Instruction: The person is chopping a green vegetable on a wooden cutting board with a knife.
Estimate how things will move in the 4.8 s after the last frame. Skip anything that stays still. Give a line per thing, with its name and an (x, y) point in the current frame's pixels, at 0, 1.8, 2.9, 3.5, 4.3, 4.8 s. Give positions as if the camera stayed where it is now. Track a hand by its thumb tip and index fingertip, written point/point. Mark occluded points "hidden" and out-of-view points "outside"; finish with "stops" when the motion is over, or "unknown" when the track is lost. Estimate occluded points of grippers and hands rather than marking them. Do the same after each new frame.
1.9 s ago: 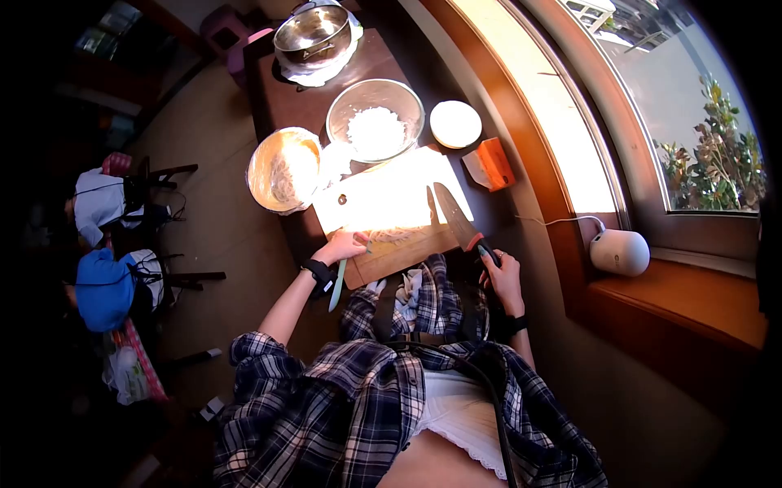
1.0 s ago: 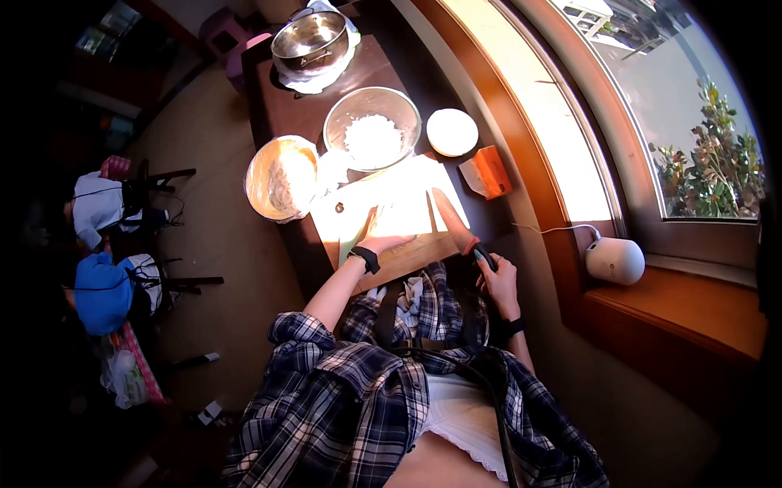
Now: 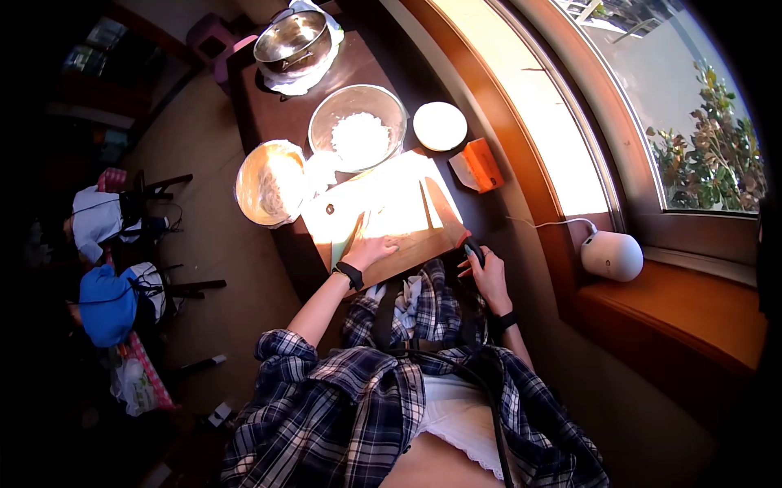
kitchen knife with dark handle: (450, 218) hidden (459, 230) (451, 227) (424, 228) (419, 225)
bunch of pale vegetable strips: (386, 238) (390, 240) hidden hidden (376, 250) (371, 250)
left hand: (397, 249)/(385, 237) (396, 247)/(385, 235) (410, 242)/(403, 220) (407, 235)/(402, 219) (368, 267)/(357, 251) (366, 262)/(360, 250)

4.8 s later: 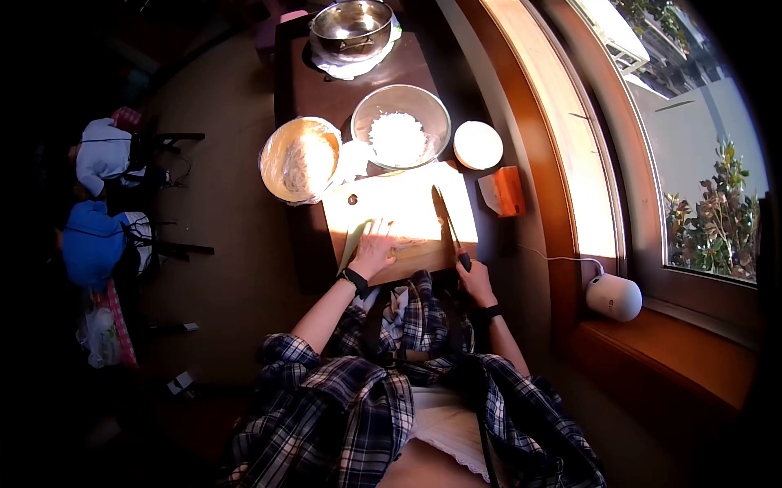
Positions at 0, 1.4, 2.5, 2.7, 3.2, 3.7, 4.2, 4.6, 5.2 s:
kitchen knife with dark handle: (451, 227) (436, 221) (433, 223) (434, 214) (437, 216) (436, 212) (438, 214) (452, 217) (439, 214)
left hand: (393, 251)/(390, 238) (377, 248)/(371, 225) (379, 247)/(373, 226) (374, 250)/(372, 230) (375, 251)/(374, 232) (383, 249)/(381, 229) (394, 253)/(393, 233) (443, 229)/(441, 210) (438, 228)/(439, 216)
right hand: (458, 258)/(464, 267) (454, 243)/(451, 261) (460, 236)/(473, 235) (459, 227)/(473, 229) (461, 227)/(474, 230) (461, 232)/(472, 239) (447, 240)/(454, 261) (455, 241)/(459, 263) (449, 240)/(454, 257)

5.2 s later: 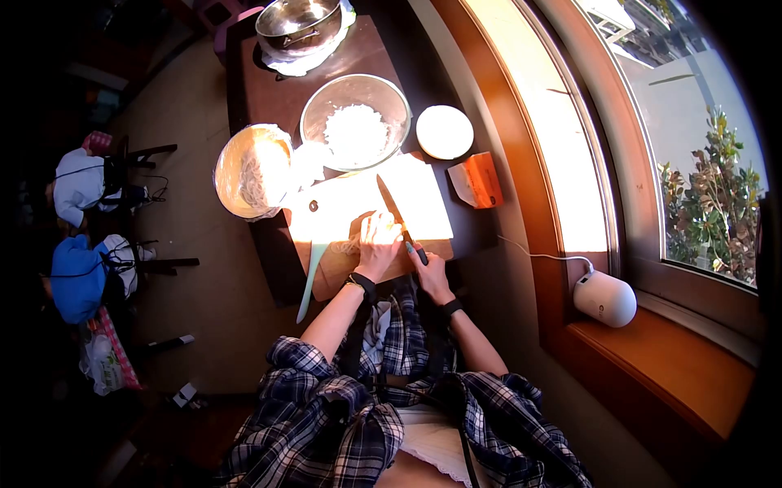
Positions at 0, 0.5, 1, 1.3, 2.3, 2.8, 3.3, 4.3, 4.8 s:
left hand: (398, 235)/(398, 222) (396, 235)/(397, 223) (396, 236)/(396, 223) (397, 236)/(397, 223) (396, 235)/(394, 222) (395, 235)/(393, 224) (395, 236)/(392, 222) (378, 249)/(368, 236) (373, 256)/(361, 240)

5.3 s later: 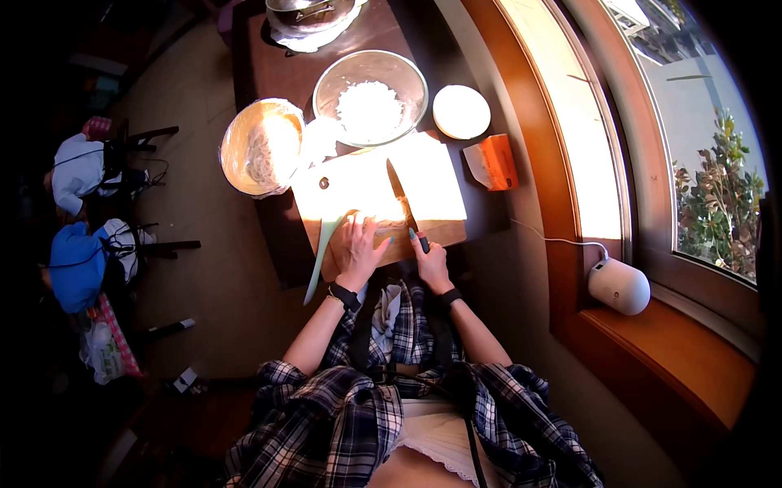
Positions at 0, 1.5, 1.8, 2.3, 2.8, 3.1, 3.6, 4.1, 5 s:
kitchen knife with dark handle: (404, 205) (406, 204) (402, 207) (421, 201) (398, 208) stops
left hand: (386, 238)/(373, 220) (397, 230)/(389, 203) (398, 232)/(386, 203) (396, 234)/(380, 219) (396, 228)/(388, 201) (396, 228)/(391, 203) (396, 222)/(392, 204) stops

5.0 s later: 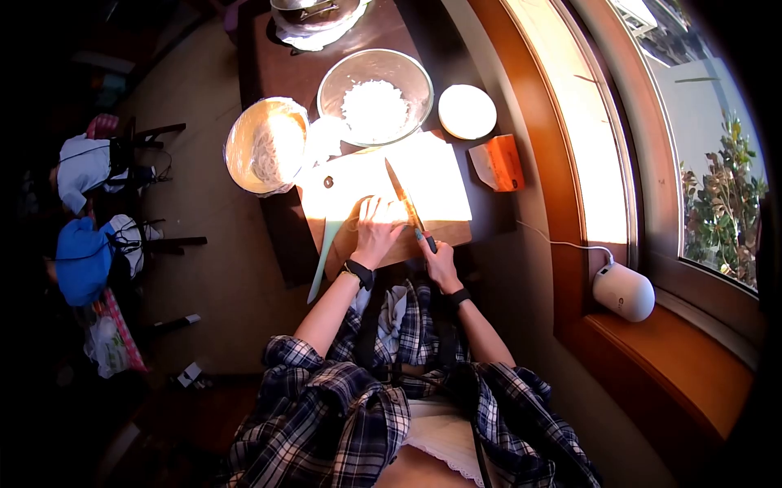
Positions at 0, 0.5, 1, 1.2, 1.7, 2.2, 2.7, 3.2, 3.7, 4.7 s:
kitchen knife with dark handle: (407, 205) (408, 207) (405, 206) (424, 207) (414, 210) (422, 214) (420, 213) (420, 211) (413, 210) (398, 207)
left hand: (402, 222)/(397, 206) (402, 224)/(395, 204) (401, 224)/(396, 202) (400, 224)/(394, 202) (402, 223)/(396, 200) (400, 225)/(397, 202) (386, 225)/(381, 219) (395, 231)/(386, 218) (406, 221)/(395, 195) (400, 223)/(391, 200)

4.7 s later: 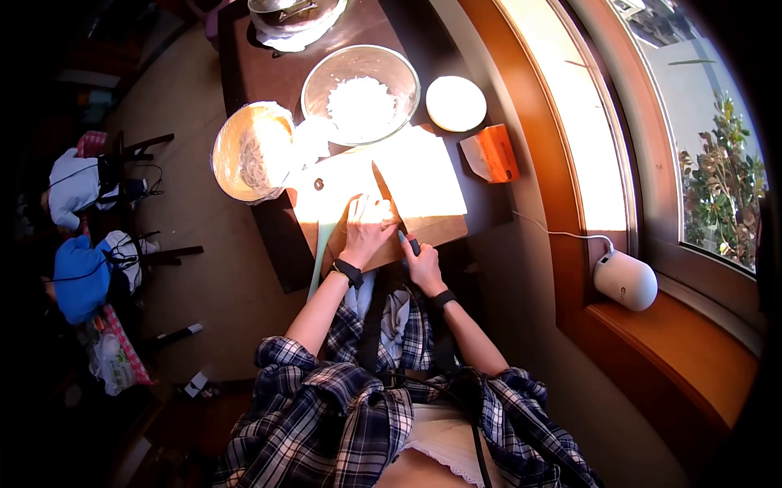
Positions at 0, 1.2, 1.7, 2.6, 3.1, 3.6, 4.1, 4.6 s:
kitchen knife with dark handle: (391, 206) (399, 204) (411, 202) (393, 205) (397, 206) (400, 207) (390, 207) (389, 204)

